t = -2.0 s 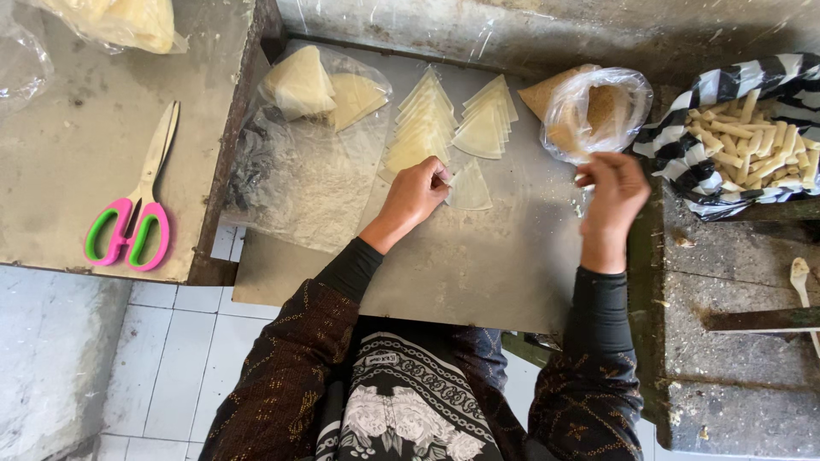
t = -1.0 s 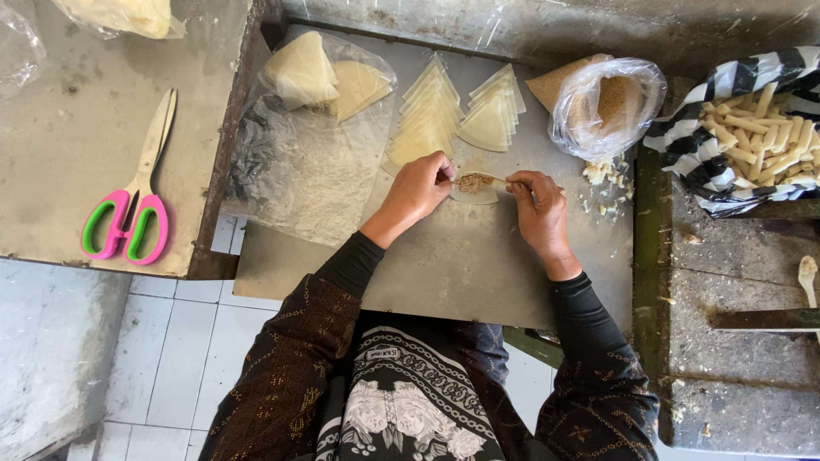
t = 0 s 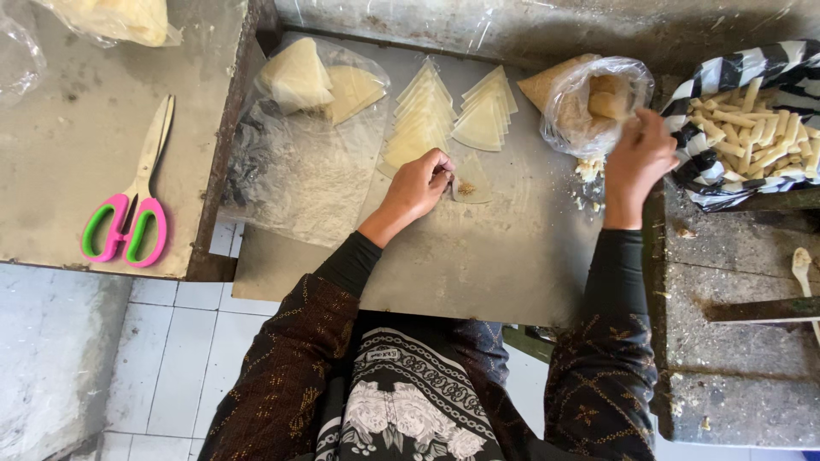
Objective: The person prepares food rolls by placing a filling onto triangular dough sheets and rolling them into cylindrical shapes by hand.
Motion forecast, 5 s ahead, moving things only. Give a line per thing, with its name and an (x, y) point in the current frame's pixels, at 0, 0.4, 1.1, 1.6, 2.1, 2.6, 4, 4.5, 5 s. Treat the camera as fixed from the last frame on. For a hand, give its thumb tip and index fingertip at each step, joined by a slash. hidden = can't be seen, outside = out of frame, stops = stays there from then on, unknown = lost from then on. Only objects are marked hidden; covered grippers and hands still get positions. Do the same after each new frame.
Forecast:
small plastic spoon: (612, 110) (592, 124) stops
left hand: (449, 175)/(447, 171) (455, 182)/(452, 170) (454, 183)/(452, 176) (455, 188)/(457, 183) (454, 204)/(457, 186) (457, 204)/(459, 187) (461, 195)/(455, 185) (463, 190)/(456, 181) (460, 184)/(452, 178)
right hand: (640, 118)/(648, 109) (500, 204)/(502, 182) (482, 192)/(478, 184) (472, 196)/(469, 187) (470, 198)/(471, 189) (473, 196)/(471, 187) (469, 195)/(469, 187) (470, 190)/(473, 187) (472, 187)/(473, 183)

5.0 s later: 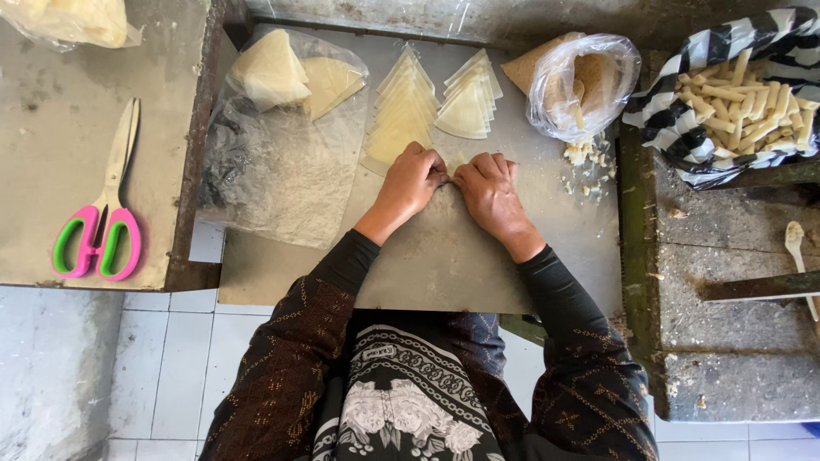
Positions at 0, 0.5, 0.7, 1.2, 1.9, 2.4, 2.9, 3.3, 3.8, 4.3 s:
triangular dough sheet: (452, 172) (449, 175) (450, 173) (447, 155) (464, 138) (781, 111) hidden hidden hidden hidden
triangular dough sheet: hidden hidden hidden hidden (400, 147) (400, 147) (395, 151) (461, 126) (449, 164) (454, 175)
left hand: (445, 176)/(438, 171) (445, 168)/(439, 164) (445, 174)/(439, 168) (435, 148)/(431, 145) (382, 156)/(363, 146) (381, 166)/(365, 161) (388, 140)/(379, 130) (389, 130)/(387, 131) (431, 161)/(425, 155) (434, 179)/(424, 163)
right hand: (458, 180)/(458, 175) (456, 177)/(458, 170) (460, 174)/(460, 170) (447, 172)/(460, 135) (473, 143)/(476, 135) (760, 89)/(763, 84) (391, 175)/(400, 142) (476, 121)/(474, 121) (452, 191)/(446, 178) (573, 118)/(582, 110)

